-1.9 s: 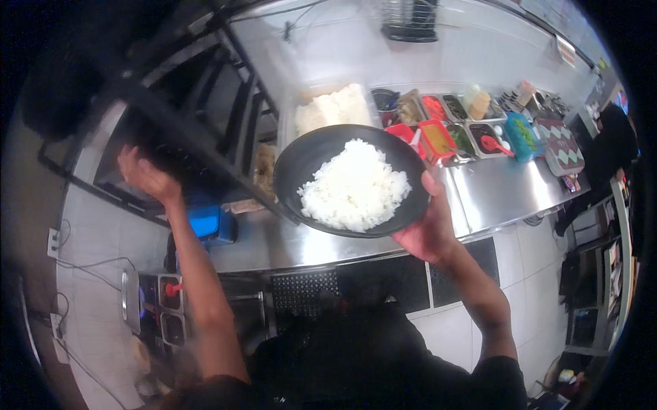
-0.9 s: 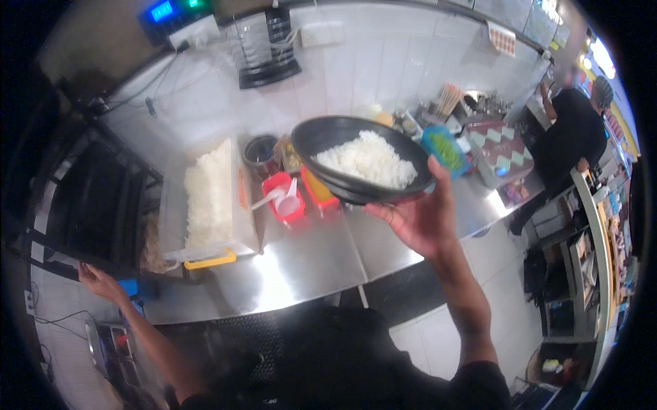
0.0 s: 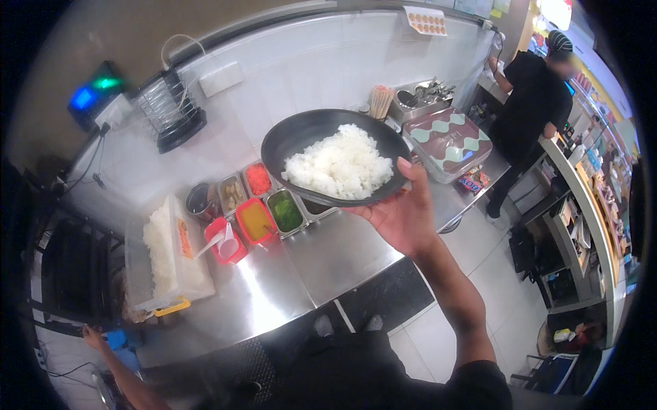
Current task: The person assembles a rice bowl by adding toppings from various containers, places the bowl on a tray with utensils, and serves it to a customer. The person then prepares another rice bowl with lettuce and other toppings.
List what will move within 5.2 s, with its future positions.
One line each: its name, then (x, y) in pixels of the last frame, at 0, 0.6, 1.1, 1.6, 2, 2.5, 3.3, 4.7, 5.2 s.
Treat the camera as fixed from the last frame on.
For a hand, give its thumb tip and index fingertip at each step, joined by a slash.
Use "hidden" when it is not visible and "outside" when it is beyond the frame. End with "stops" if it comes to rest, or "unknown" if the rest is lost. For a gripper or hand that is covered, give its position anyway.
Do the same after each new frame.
black bowl of rice: (337, 159) (415, 165) (533, 200) (556, 214) (566, 196) (582, 185) (578, 181) (498, 142) (460, 138)
black microwave door: (64, 279) (79, 273) stops
left hand: (83, 319)/(86, 317) (252, 341)/(253, 340) (451, 206)/(450, 207) (541, 155)/(543, 149) (555, 100)/(560, 92) (573, 152)/(571, 154) (562, 179)/(561, 180) (591, 158)/(591, 149) (564, 122)/(563, 128)
right hand: (403, 157)/(358, 155) (433, 207)/(417, 180) (520, 231)/(512, 217) (543, 235)/(542, 230) (556, 215)/(554, 211) (572, 198)/(570, 198) (568, 196)/(567, 195) (501, 156)/(493, 153) (471, 155)/(462, 148)

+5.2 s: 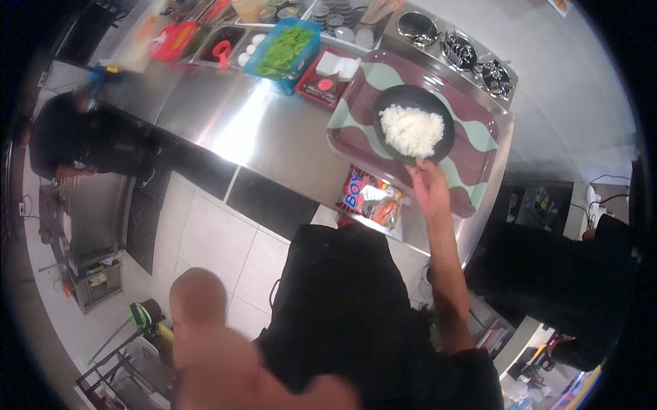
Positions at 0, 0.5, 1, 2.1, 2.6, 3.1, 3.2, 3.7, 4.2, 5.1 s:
black bowl of rice: (413, 125) (405, 113) stops
white rice paddle: hidden hidden hidden hidden (164, 43) (160, 54) (165, 51) (148, 42) (328, 68) (375, 82)
left hand: outside (257, 111)/(281, 91) (330, 117)/(332, 114) (163, 38)/(164, 35) (154, 56)/(155, 56) (156, 73)/(157, 72) (160, 72)/(161, 70) (144, 63)/(145, 58) (253, 84)/(276, 69) (392, 123)/(405, 117)
right hand: (415, 168)/(421, 149) (409, 160)/(416, 153) (412, 232)/(415, 225) (339, 205)/(350, 204) (299, 197)/(309, 197) (293, 243)/(302, 234) (304, 245)/(313, 244) (331, 219)/(334, 218) (446, 149)/(437, 156) (403, 154)/(401, 145)

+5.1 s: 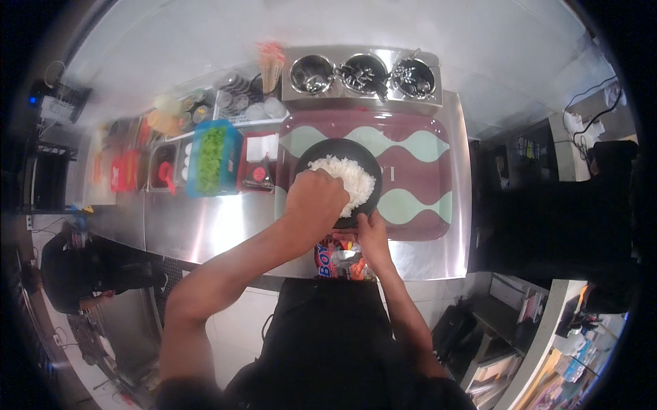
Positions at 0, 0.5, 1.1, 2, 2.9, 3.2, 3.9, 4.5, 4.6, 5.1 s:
white rice paddle: (295, 175) (320, 171) (337, 173) (320, 168) (323, 191) (332, 169) (342, 176) (323, 181) (319, 179) (231, 169)
left hand: (328, 203)/(340, 188) (309, 197)/(323, 177) (327, 194)/(342, 174) (302, 192)/(305, 183) (303, 197)/(306, 190) (310, 172)/(319, 164) (318, 181)/(331, 168) (295, 193)/(302, 182) (286, 198)/(293, 178) (218, 211)/(229, 213)
right hand: (358, 214)/(355, 202) (350, 217)/(355, 198) (344, 216)/(354, 196) (360, 207)/(354, 202) (359, 200)/(352, 193) (357, 197)/(350, 191) (358, 197)/(350, 188) (362, 197)/(352, 192) (361, 196)/(352, 192) (395, 207)/(386, 201)

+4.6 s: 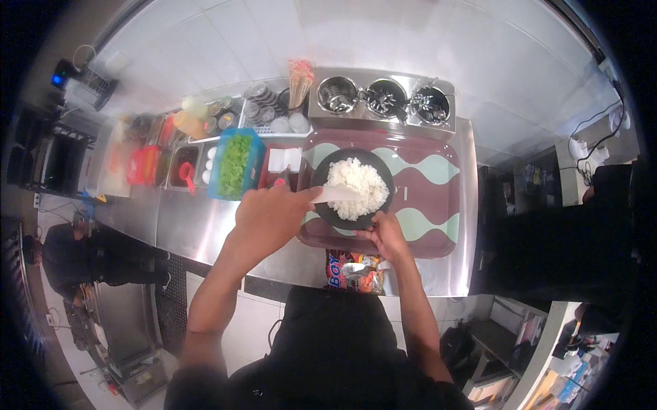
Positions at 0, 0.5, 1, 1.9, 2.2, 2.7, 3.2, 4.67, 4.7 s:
black bowl of rice: (352, 189) (348, 194) (348, 190) (348, 190) (348, 190) (312, 219) (233, 250) (232, 238) (232, 238)
white rice paddle: (337, 194) (254, 176) (116, 159) (138, 166) (130, 168) stops
metal tongs: hidden hidden hidden (195, 190) (195, 190) (195, 190) (210, 190) (166, 192) (166, 193)
left hand: (306, 209)/(314, 191) (237, 215)/(247, 218) (115, 178)/(119, 176) (130, 165)/(129, 159) (133, 186)/(133, 179) (177, 225)/(180, 217) (250, 191)/(253, 180) (197, 195)/(195, 193) (197, 194)/(196, 193)
right hand: (373, 213)/(364, 209) (404, 226)/(395, 219) (412, 280)/(420, 275) (335, 303)/(347, 298) (362, 239)/(363, 229) (348, 266)/(344, 266) (269, 282)/(269, 274) (302, 253)/(300, 249) (302, 254)/(300, 250)

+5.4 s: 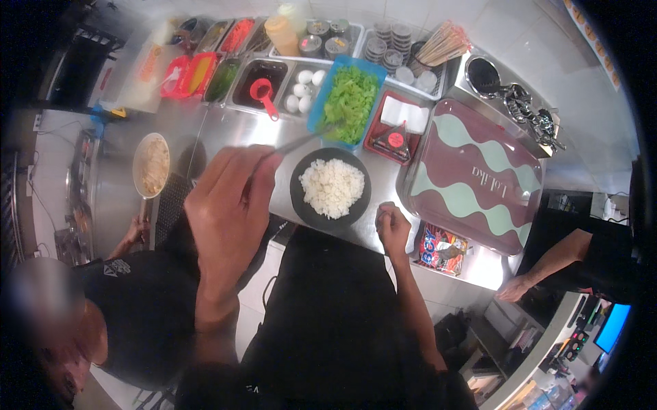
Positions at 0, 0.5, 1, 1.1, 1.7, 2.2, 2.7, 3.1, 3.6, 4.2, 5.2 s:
metal tongs: (305, 139) (335, 211) (322, 208) (315, 196) (310, 131) (321, 180) (330, 213) (339, 231) (333, 238) (356, 149) (372, 246)
lettuce leaf: (341, 122) (351, 204) stops
lettuce leaf: hidden hidden hidden hidden hidden (349, 161) (347, 205) (343, 206) (345, 206) (337, 204) (337, 204)
left hand: (271, 161)/(268, 152) (326, 231)/(324, 221) (308, 235)/(307, 216) (304, 224)/(302, 206) (310, 133)/(307, 130) (280, 207)/(280, 200) (314, 237)/(312, 226) (311, 228)/(308, 217) (313, 216)/(309, 211) (325, 132)/(315, 131) (317, 238)/(317, 224)
right hand: (386, 212)/(381, 209) (386, 212)/(383, 208) (389, 214)/(386, 211) (389, 214)/(387, 210) (389, 214)/(386, 212) (386, 215)/(386, 211) (387, 215)/(384, 212) (386, 207)/(383, 204) (385, 206)/(383, 203) (373, 214)/(371, 215) (373, 216)/(370, 215)

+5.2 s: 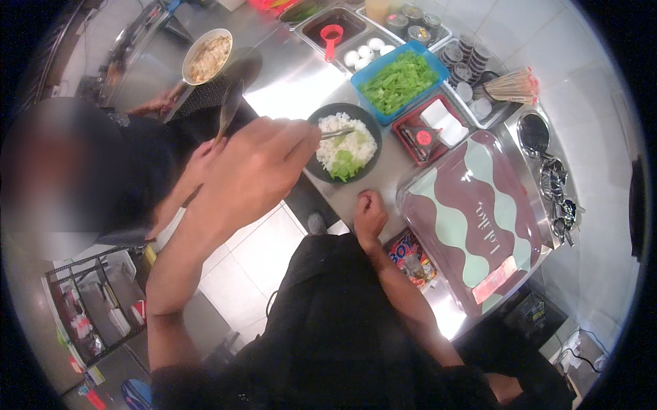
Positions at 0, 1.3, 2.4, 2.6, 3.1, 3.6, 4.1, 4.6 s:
left hand: (299, 155)/(306, 141) (394, 87)/(395, 75) (254, 294)/(256, 291) (282, 282)/(285, 278) (244, 262)/(248, 256) (299, 296)/(303, 294) (312, 275)/(313, 274) (316, 261)/(318, 259)
right hand: (366, 197)/(364, 194) (361, 196)/(357, 201) outside outside outside outside unknown

